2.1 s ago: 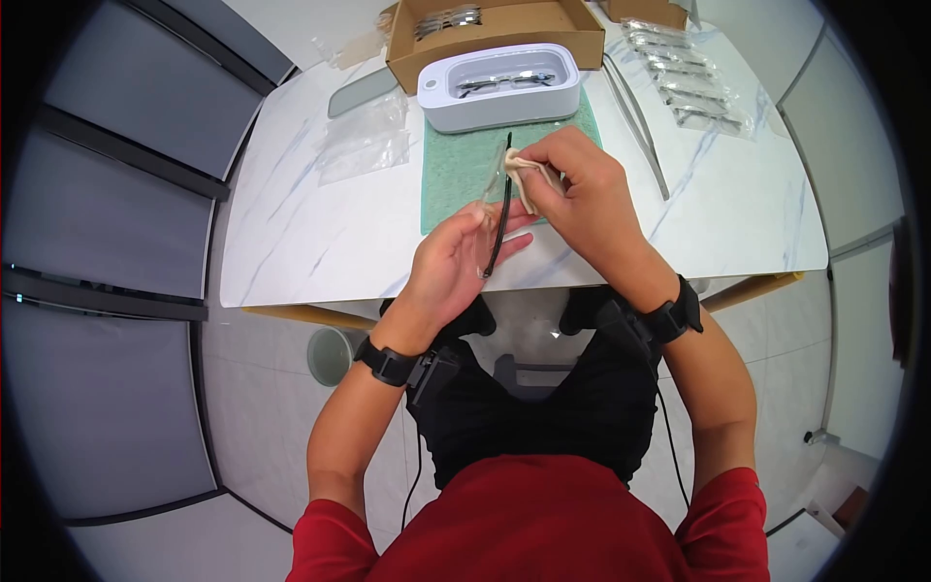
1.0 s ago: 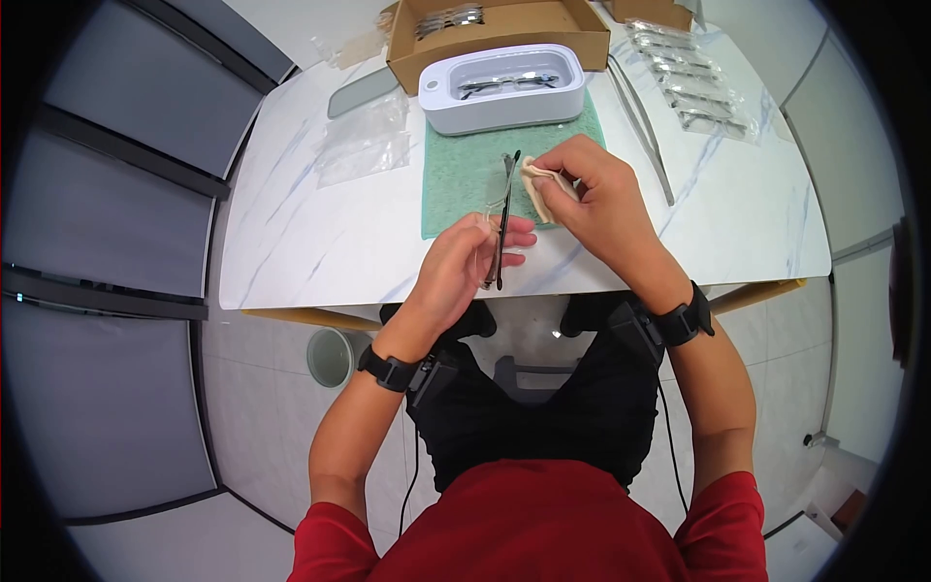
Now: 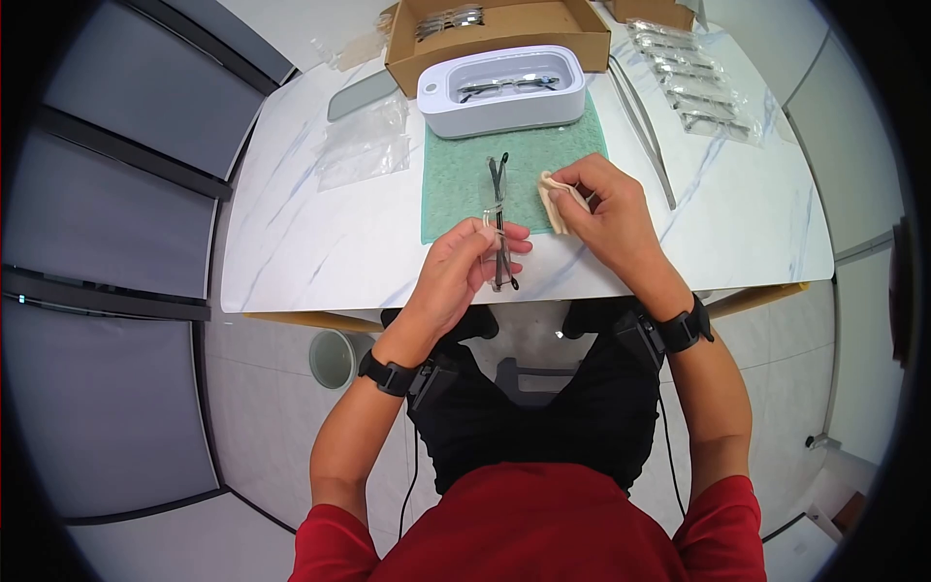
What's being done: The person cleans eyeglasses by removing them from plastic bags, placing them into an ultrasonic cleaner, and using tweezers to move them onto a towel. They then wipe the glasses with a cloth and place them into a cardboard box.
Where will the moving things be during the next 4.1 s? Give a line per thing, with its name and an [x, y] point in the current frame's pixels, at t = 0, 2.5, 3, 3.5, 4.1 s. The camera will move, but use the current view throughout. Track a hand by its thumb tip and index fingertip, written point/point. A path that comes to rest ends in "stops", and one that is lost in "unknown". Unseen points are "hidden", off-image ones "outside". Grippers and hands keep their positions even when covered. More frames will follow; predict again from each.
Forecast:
beige wiping cloth: [557, 199] [568, 213] stops
right hand: [557, 190]/[557, 178] [569, 204]/[568, 195] stops

